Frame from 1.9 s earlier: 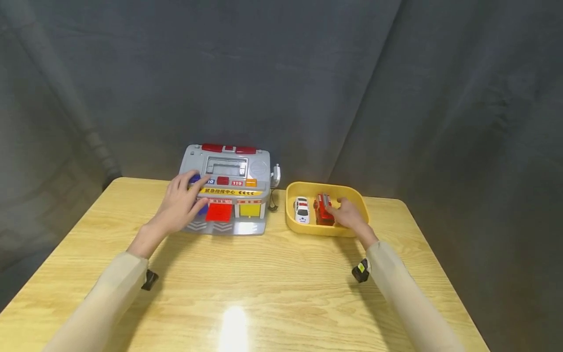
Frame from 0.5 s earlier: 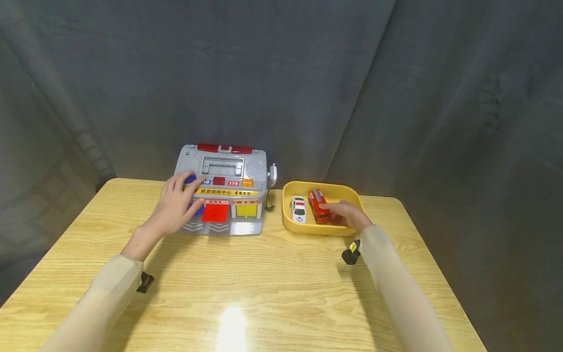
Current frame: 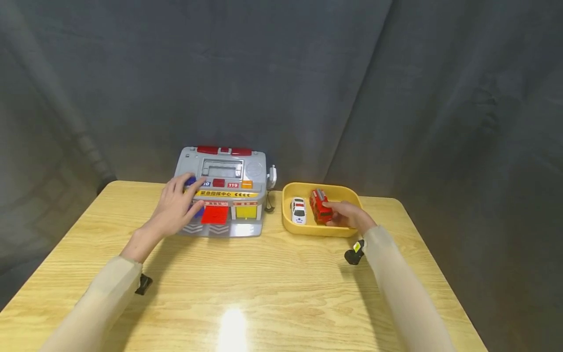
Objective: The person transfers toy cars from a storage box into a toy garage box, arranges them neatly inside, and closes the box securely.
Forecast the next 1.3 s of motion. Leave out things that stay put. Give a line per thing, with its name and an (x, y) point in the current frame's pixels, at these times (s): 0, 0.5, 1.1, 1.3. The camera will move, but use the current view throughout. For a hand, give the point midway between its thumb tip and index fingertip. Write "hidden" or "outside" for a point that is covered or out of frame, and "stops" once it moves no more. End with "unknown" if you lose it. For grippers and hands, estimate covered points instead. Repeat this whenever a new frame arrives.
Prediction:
red toy fire truck: (320, 206) (323, 203) (327, 195) hidden
right hand: (326, 209) (331, 204) (332, 198) unknown

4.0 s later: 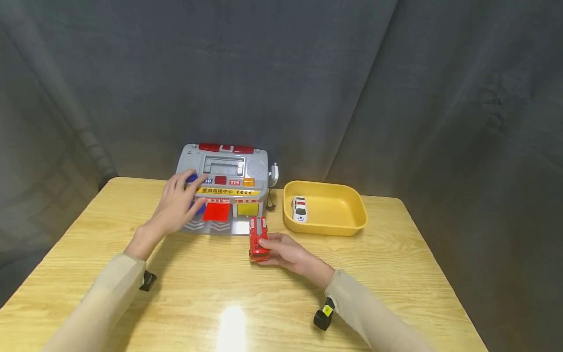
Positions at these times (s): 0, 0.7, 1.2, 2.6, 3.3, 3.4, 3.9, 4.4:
red toy fire truck: (259, 239) (242, 239) (235, 237) (221, 234) (218, 231) stops
right hand: (263, 241) (246, 243) (237, 240) (224, 232) stops

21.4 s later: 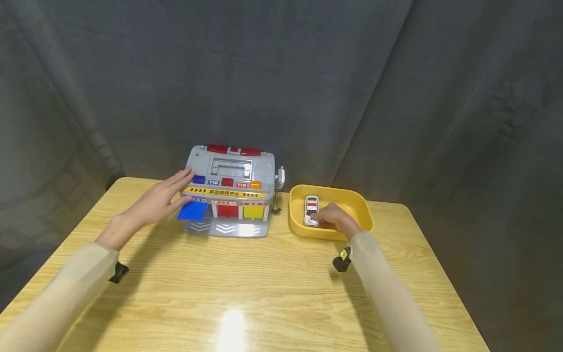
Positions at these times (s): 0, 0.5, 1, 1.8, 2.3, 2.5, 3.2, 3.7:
white toy police car: (311, 210) (313, 204) (311, 199) (295, 208) (282, 218) (279, 221) (253, 234) (236, 233)
right hand: (316, 219) (318, 212) (317, 206) (302, 216) (291, 225) (287, 229) (261, 240) (243, 242)

